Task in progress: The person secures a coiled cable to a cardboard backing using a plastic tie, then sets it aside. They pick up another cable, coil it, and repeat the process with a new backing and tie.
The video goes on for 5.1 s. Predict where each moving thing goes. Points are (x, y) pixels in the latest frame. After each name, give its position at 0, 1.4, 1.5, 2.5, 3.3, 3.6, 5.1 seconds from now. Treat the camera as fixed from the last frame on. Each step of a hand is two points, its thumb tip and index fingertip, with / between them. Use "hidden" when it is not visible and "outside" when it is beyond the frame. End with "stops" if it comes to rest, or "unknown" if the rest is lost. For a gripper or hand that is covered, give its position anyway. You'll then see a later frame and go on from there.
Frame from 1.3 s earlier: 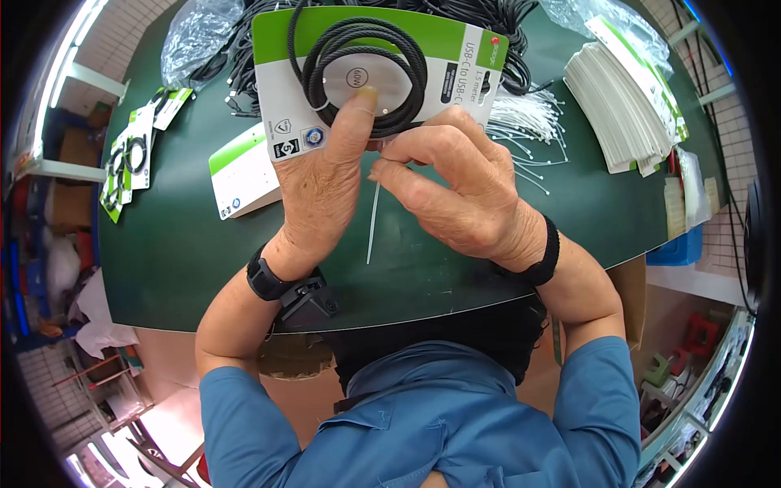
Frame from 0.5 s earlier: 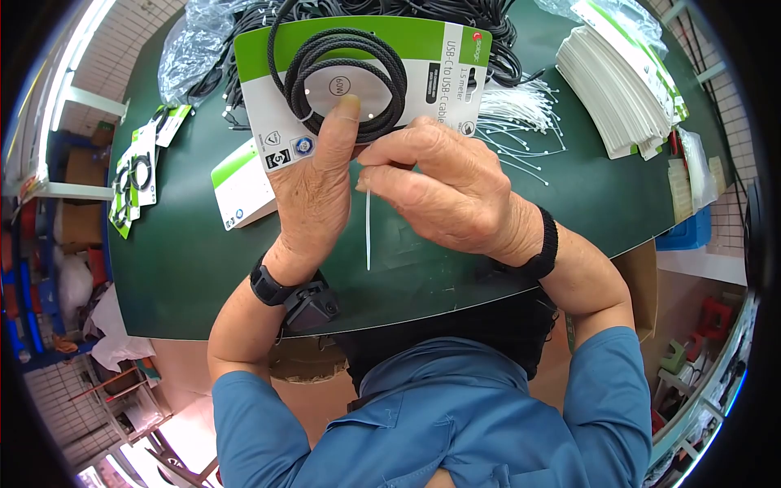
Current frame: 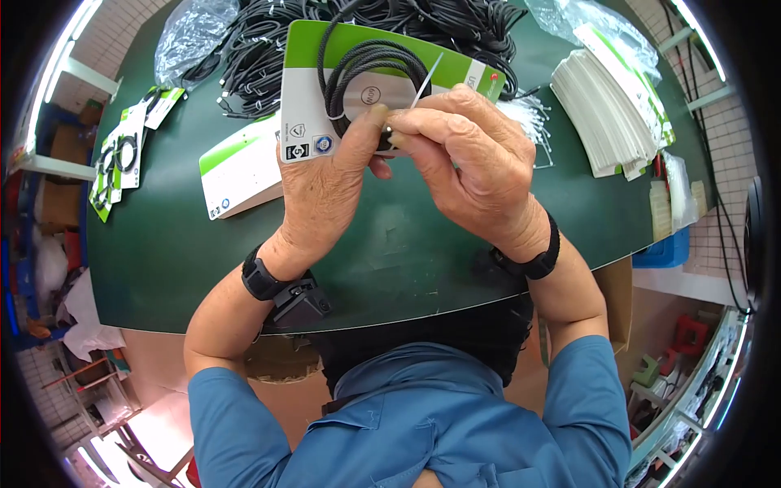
green and white cardboard backing card: (388, 93) (368, 82) (368, 82) (383, 90) (415, 123) (418, 134) (432, 136)
coiled black USB cable: (376, 90) (371, 87) (371, 86) (382, 93) (396, 120) (403, 138) (394, 133)
white plastic zip tie: (417, 98) (396, 173) (396, 174) (386, 173) (394, 179) (398, 186) hidden
left hand: (379, 112)/(366, 97) (373, 109)/(362, 91) (375, 111)/(363, 90) (383, 123)/(383, 104) (393, 136)/(381, 111) (402, 154)/(392, 139) (400, 151)/(407, 125)
right hand: (401, 131)/(400, 114) (406, 154)/(395, 150) (405, 153)/(394, 150) (411, 144)/(396, 139) (488, 91)/(469, 78) (479, 152)/(460, 139) (413, 108)/(417, 119)

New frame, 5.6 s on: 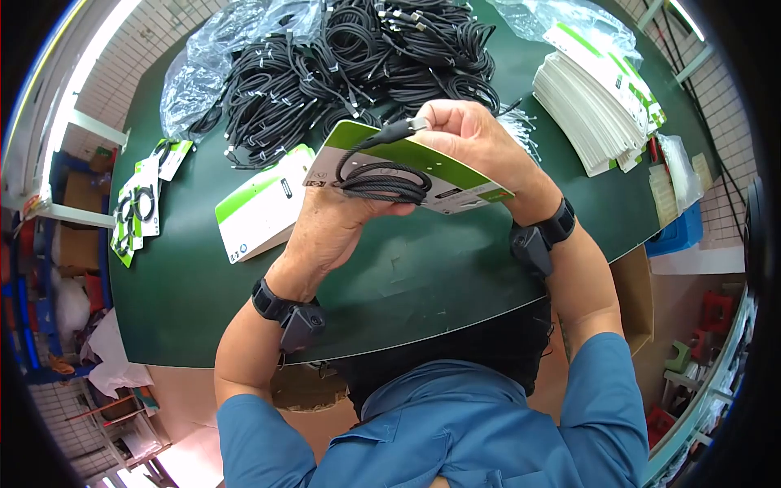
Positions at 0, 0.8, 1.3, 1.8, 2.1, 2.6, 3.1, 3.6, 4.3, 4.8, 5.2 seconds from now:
green and white cardboard backing card: (406, 168) (394, 150) (404, 185) (408, 184) (402, 182) (395, 188) (390, 177) (393, 170) (397, 178) (401, 179) (408, 187)
coiled black USB cable: (384, 181) (384, 152) (383, 188) (390, 187) (392, 184) (389, 187) (384, 180) (387, 175) (390, 183) (395, 184) (405, 189)
white plastic zip tie: hidden (385, 187) (393, 212) (399, 207) (404, 203) (402, 207) (391, 197) (393, 193) (400, 199) (403, 200) (408, 205)
left hand: (397, 198)/(391, 150) (365, 153)/(335, 113) (361, 182)/(381, 139) (365, 186)/(393, 141) (367, 189)/(381, 148) (370, 190)/(370, 153) (357, 180)/(363, 159) (377, 182)/(374, 154) (374, 179)/(381, 159) (383, 180)/(386, 161) (385, 184)/(395, 170)
right hand: (413, 139)/(419, 151) (424, 145)/(415, 126) (414, 174)/(418, 154) (411, 167)/(417, 150) (409, 165)/(403, 149) (398, 167)/(389, 155) (401, 154)/(407, 141) (406, 156)/(411, 141) (416, 163)/(415, 150) (427, 161)/(424, 156) (432, 168)/(431, 161)

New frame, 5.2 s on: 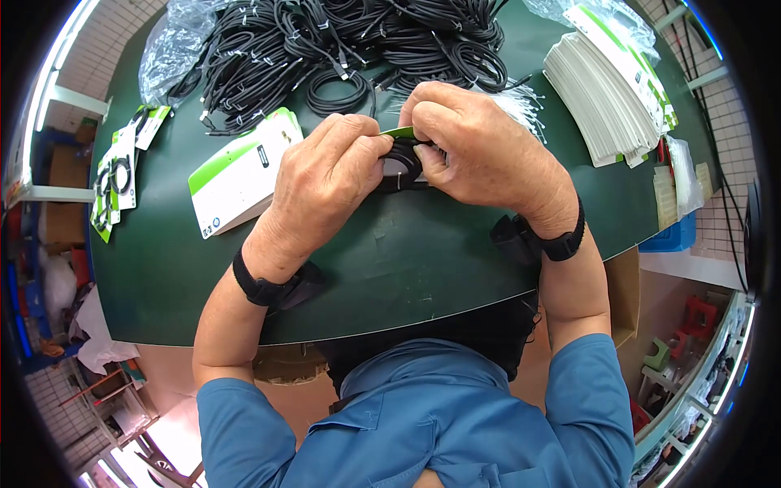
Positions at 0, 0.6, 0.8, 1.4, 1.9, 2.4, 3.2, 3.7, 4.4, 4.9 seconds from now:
green and white cardboard backing card: (399, 161) (402, 163) (401, 164) (381, 128) (371, 119) (427, 182) (440, 199) (440, 201) (439, 199) (443, 204)
coiled black USB cable: (395, 163) (397, 165) (397, 168) (357, 140) (353, 134) (404, 188) (418, 203) (420, 206) stops
white plastic zip tie: (398, 182) (399, 184) (400, 187) (381, 162) (380, 159) (406, 206) (431, 167) stops
white plastic zip tie: hidden hidden hidden hidden hidden hidden (467, 61) (482, 53) (456, 64) (484, 79)
left hand: (373, 156)/(385, 141) (376, 158)/(388, 144) (374, 156)/(383, 141) (339, 128)/(336, 113) (324, 115)/(319, 103) (377, 181)/(384, 166) (390, 197)/(399, 184) (394, 195)/(397, 188) (394, 196)/(398, 186) (395, 203)/(396, 193)
right hand: (429, 141)/(429, 134) (437, 154)/(437, 139) (436, 152)/(436, 139) (463, 109)/(465, 101) (456, 108)/(451, 98) (462, 109)/(461, 108) (466, 62)/(468, 58) (476, 47)/(479, 40) (461, 68)/(466, 58) (480, 45)/(476, 37)

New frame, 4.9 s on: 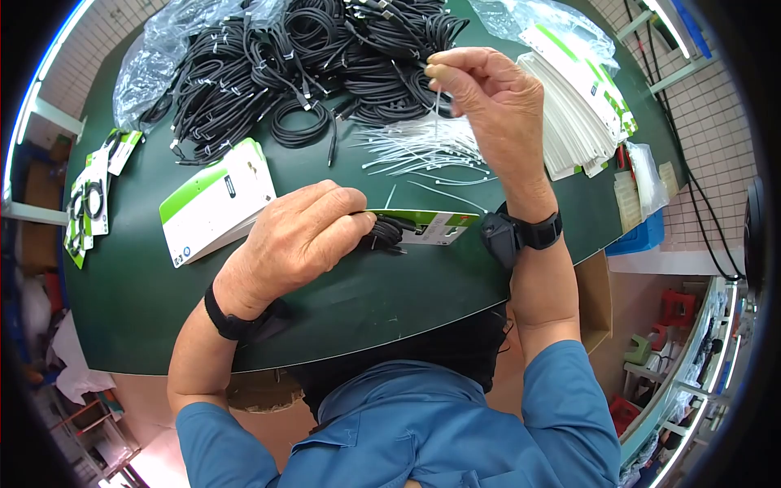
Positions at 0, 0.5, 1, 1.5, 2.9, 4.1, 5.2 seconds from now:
green and white cardboard backing card: (400, 228) (389, 226) (376, 215) (385, 212) (382, 209) (374, 201) (363, 201)
coiled black USB cable: (382, 233) (369, 229) (358, 221) (370, 217) (365, 217) (358, 209) (342, 208)
white plastic zip tie: (390, 198) (377, 197) (367, 185) (377, 183) (374, 180) hidden hidden
white plastic zip tie: (437, 107) (370, 166) (433, 110) (420, 158) (414, 159) (388, 157) (388, 108)
left hand: (355, 230)/(355, 221) (339, 225)/(343, 217) (330, 216)/(338, 206) (340, 215)/(348, 206) (337, 208)/(340, 200) (331, 201)/(335, 191) (327, 200)/(327, 188)
right hand: (434, 74)/(430, 67) (357, 146)/(356, 143) (428, 71)/(425, 77) (392, 104)/(386, 102) (379, 120)/(374, 115) (375, 148)/(365, 136) (399, 101)/(382, 97)

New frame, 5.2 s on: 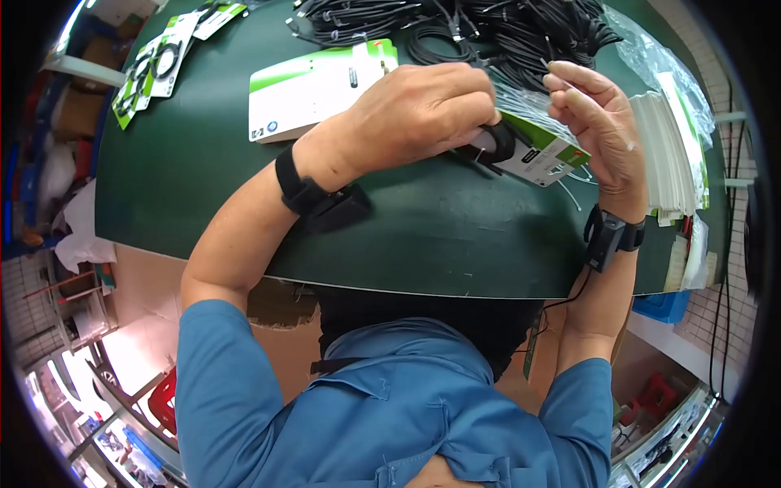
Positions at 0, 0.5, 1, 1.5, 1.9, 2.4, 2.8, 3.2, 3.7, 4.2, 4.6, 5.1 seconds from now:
green and white cardboard backing card: (512, 144) (533, 171) (527, 167) (528, 164) (527, 166) (526, 164) (524, 166) (524, 163) (512, 167) (494, 154) (487, 162) (482, 163)
coiled black USB cable: (488, 142) (518, 170) (512, 167) (514, 166) (514, 166) (514, 169) (514, 170) (512, 165) (493, 168) (479, 152) (479, 161) (475, 159)
white plastic zip tie: hidden (524, 138) hidden hidden hidden hidden hidden hidden (498, 199) (492, 188) stops
white plastic zip tie: (552, 76) (566, 73) (539, 97) (530, 99) (521, 103) (526, 122) (505, 166) (505, 171) (509, 111) (481, 80) (492, 90) (493, 100)
left hand: (470, 128)/(488, 114) (486, 155)/(501, 147) (483, 154)/(497, 148) (487, 154)/(495, 150) (486, 153)/(494, 152) (487, 153)/(494, 153) (486, 154)/(489, 154) (491, 149)/(491, 150) (473, 133)/(483, 123) (471, 126)/(471, 116) stops
right hand: (568, 75)/(548, 63) (549, 97)/(538, 95) (524, 109)/(527, 118) (515, 108)/(518, 120) (506, 119)/(513, 129) (518, 121)/(514, 131) (515, 127)/(496, 137) (512, 132)/(498, 135) (523, 106)/(497, 97) (539, 98)/(531, 81) (498, 116)/(493, 98) (499, 142)/(493, 101)

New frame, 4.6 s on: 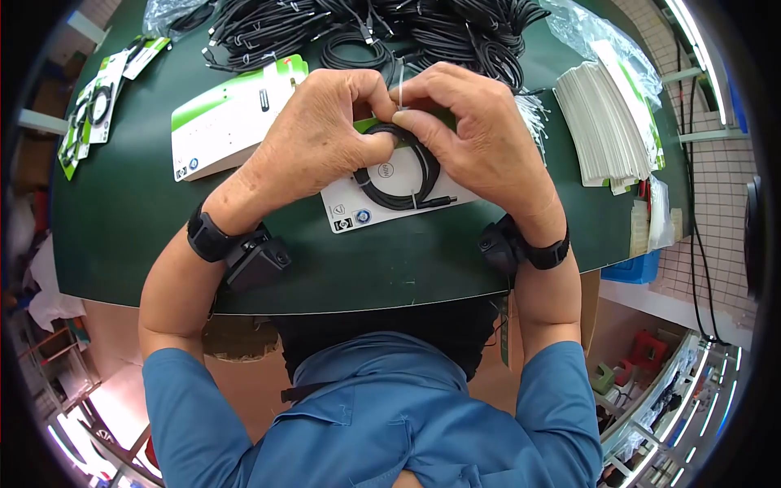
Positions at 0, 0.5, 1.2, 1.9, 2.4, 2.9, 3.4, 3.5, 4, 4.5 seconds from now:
green and white cardboard backing card: (405, 165) (400, 167) (404, 175) (405, 181) (405, 183) (406, 186) (403, 182) (403, 178) (398, 166) (396, 164)
coiled black USB cable: (397, 166) (391, 164) (399, 170) (402, 177) (403, 180) (404, 183) (399, 179) (398, 175) (393, 161) (392, 159)
white plastic zip tie: (414, 201) (413, 197) (417, 205) (419, 213) (419, 215) (419, 217) (415, 214) (415, 211) (415, 201) (416, 202)
white plastic zip tie: (400, 88) (403, 99) (407, 96) (410, 92) (415, 86) (418, 80) (421, 79) (428, 82) (425, 124) (432, 111)
right hand: (410, 115)/(402, 96) (416, 141)/(402, 99) (408, 109)/(412, 106) (419, 96)/(430, 93) (420, 87)/(433, 86) (422, 82)/(437, 82) (408, 104)/(411, 90) (412, 99)/(405, 82) (432, 139)/(404, 118) (426, 153)/(413, 124)

